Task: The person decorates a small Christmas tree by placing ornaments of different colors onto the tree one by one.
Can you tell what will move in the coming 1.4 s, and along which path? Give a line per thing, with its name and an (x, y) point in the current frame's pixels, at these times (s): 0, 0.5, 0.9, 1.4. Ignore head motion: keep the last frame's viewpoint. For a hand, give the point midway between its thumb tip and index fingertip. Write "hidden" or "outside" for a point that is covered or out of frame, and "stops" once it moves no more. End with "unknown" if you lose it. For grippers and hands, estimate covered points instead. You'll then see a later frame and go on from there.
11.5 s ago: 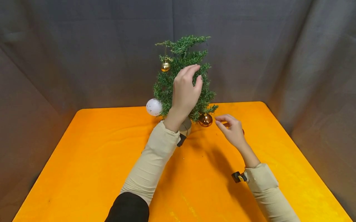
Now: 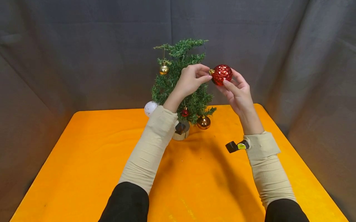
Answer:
large red textured ball ornament: hidden (222, 76) (223, 80) (219, 87)

